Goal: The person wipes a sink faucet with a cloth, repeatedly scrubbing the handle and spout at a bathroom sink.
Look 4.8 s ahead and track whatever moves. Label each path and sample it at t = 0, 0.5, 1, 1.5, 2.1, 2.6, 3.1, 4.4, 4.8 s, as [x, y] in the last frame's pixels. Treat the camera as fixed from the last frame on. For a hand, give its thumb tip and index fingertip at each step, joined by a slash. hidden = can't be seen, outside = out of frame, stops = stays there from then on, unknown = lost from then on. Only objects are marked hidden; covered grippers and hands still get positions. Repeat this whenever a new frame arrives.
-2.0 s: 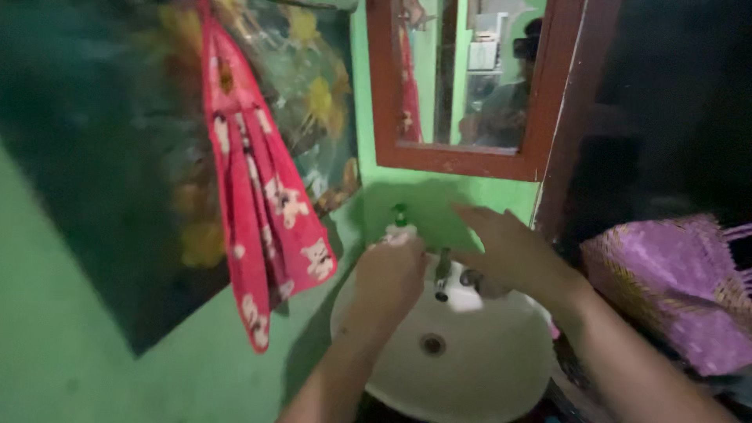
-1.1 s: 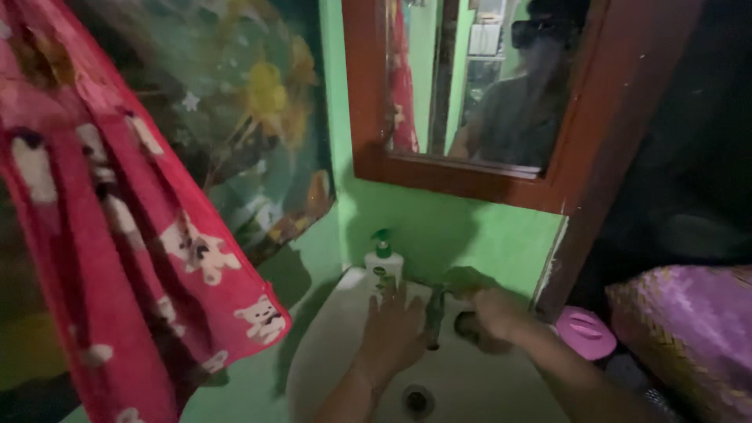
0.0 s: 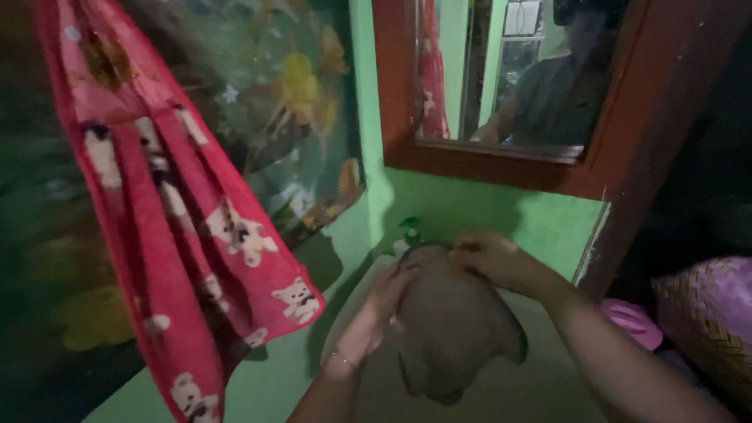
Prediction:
grey cloth with dark trim: [452, 323] [413, 358] [465, 355] [450, 362] [455, 376] [459, 370] [448, 365] [515, 315] [516, 315]
left hand: [408, 276]/[416, 278] [399, 321]/[405, 322] [457, 352]/[456, 341] [433, 324]/[435, 329] [443, 337]/[451, 343] [462, 370]/[443, 359] [435, 314]/[438, 324] [479, 335]/[466, 289] [470, 334]/[465, 291]
right hand: [455, 257]/[458, 268] [478, 303]/[490, 299] [463, 342]/[450, 346] [450, 330]/[446, 329] [451, 330]/[450, 345] [479, 300]/[493, 293] [453, 341]/[464, 346] [507, 336]/[500, 312] [505, 334]/[499, 309]

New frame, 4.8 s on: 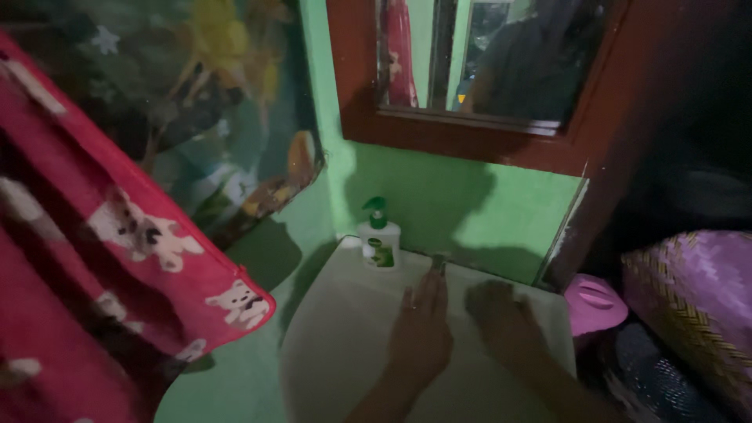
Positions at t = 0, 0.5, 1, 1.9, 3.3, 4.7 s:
grey cloth with dark trim: [489, 301] [478, 306] [466, 304] [472, 297] [353, 261] [383, 276]
left hand: [442, 328]/[436, 281] [446, 328]/[436, 281] [447, 330]/[434, 281] [432, 321]/[433, 275] [344, 244]/[343, 244] [372, 246]/[378, 250]
right hand: [478, 322]/[472, 295] [458, 323]/[462, 293] [449, 323]/[451, 290] [465, 303]/[465, 293] [373, 203]/[378, 208] [402, 206]/[405, 205]

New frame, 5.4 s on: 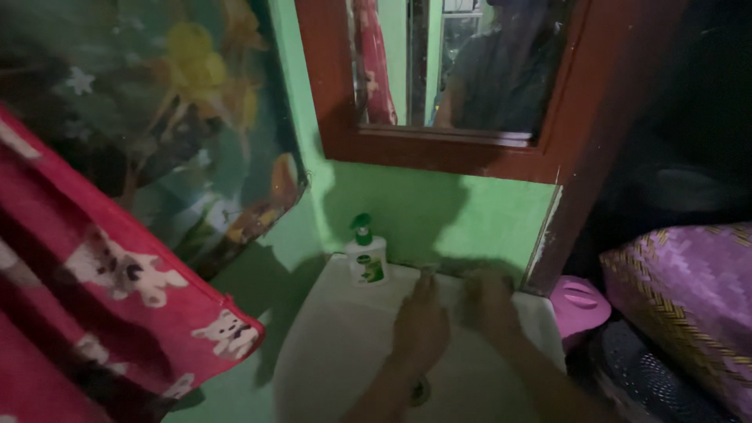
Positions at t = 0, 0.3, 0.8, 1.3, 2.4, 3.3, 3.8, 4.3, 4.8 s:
grey cloth with dark trim: [484, 294] [473, 303] [471, 309] [468, 306] [467, 301] [471, 323] [469, 334] [469, 319] [476, 316]
left hand: [440, 310]/[428, 274] [433, 322]/[433, 284] [432, 326]/[432, 283] [434, 334]/[436, 287] [436, 328]/[434, 281] [433, 353]/[437, 302] [431, 353]/[431, 300] [437, 350]/[423, 304] [447, 357]/[430, 307]
right hand: [472, 286]/[473, 294] [450, 313]/[450, 308] [450, 320]/[452, 315] [455, 331]/[449, 306] [450, 331]/[448, 309] [456, 343]/[448, 319] [450, 328]/[455, 325] [459, 335]/[445, 302] [457, 333]/[439, 306]

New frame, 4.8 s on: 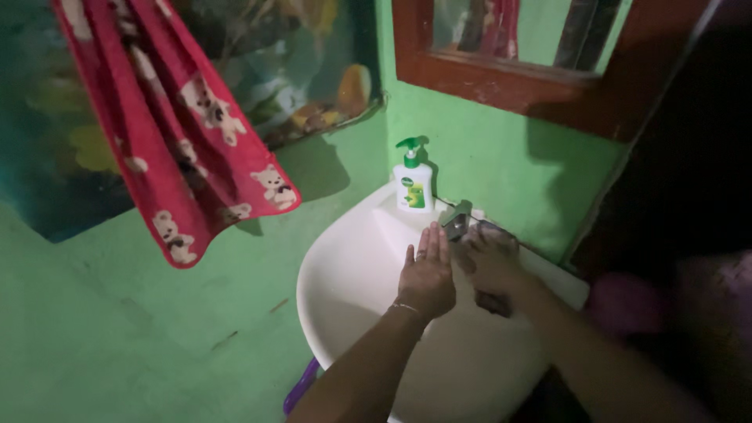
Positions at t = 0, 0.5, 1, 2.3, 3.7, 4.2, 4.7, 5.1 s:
grey cloth with dark trim: [493, 264] [493, 265] [504, 272] [515, 282] [493, 270] [477, 269] [513, 288] [529, 305]
left hand: [439, 275]/[440, 230] [441, 280]/[440, 232] [445, 281]/[441, 233] [449, 330]/[442, 276] [446, 340]/[432, 289] [434, 342]/[419, 290] [430, 337]/[415, 284] [441, 339]/[428, 287]
right hand: [467, 271]/[462, 244] [467, 267]/[464, 246] [473, 266]/[474, 253] [495, 300]/[491, 273] [470, 276]/[468, 257] [461, 302]/[450, 265] [500, 285]/[492, 266] [516, 326]/[511, 295]

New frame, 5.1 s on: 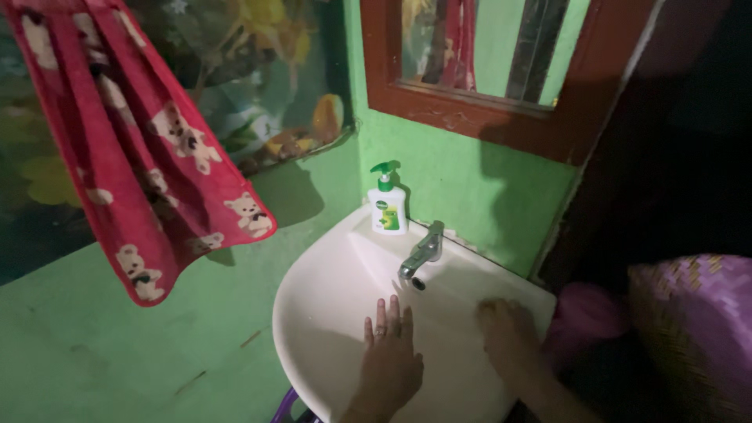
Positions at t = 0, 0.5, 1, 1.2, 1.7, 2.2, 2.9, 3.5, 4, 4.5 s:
grey cloth with dark trim: [501, 320] [491, 327] [491, 314] [504, 314] [415, 323] [399, 313] [411, 312] [412, 315] [397, 305] [395, 306]
left hand: [421, 359]/[405, 308] [422, 360]/[404, 310] [418, 358]/[399, 307] [415, 358]/[398, 308] [408, 311]/[411, 310] [395, 298]/[392, 298] [404, 290]/[409, 294] [403, 292]/[405, 292] [393, 291]/[385, 289] [395, 292]/[390, 297]
right hand: [490, 341]/[484, 311] [489, 337]/[487, 320] [489, 335]/[487, 330] [497, 316]/[492, 311] [415, 300]/[407, 282] [418, 285]/[421, 285] [413, 288]/[410, 286] [427, 279]/[430, 285] [402, 269]/[414, 284] [394, 281]/[376, 289]

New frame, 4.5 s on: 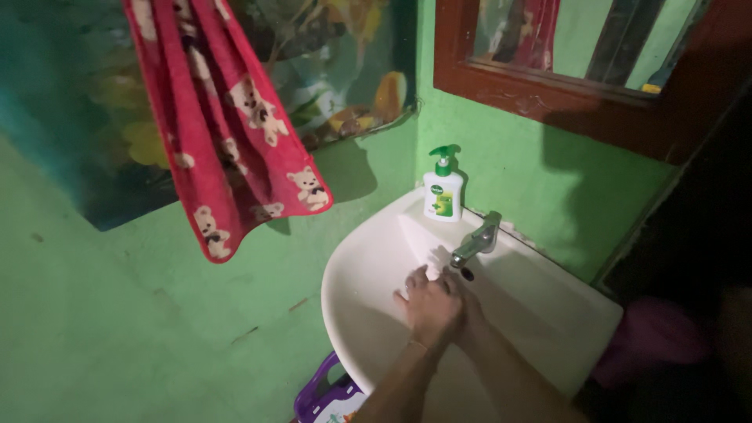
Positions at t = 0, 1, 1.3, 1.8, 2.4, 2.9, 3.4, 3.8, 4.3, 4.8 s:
grey cloth with dark trim: [447, 294] [428, 295] [446, 292] [447, 276] [453, 296] [476, 254] [520, 301] [522, 276] [454, 238] [423, 190]
left hand: [448, 280]/[442, 284] [424, 272]/[427, 294] [434, 279]/[433, 286] [430, 254]/[429, 250] [405, 249]/[402, 250] [414, 238]/[402, 235] [471, 278]/[469, 273] [462, 298]/[458, 286] [431, 219]/[440, 216] [413, 170]/[413, 171]
right hand: [447, 269]/[428, 274] [430, 289]/[432, 292] [434, 272]/[430, 277] [487, 255]/[480, 257] [522, 297]/[493, 275] [523, 232]/[522, 234] [515, 289]/[508, 280] [513, 288]/[513, 280] [463, 213]/[466, 207] [470, 171]/[446, 147]

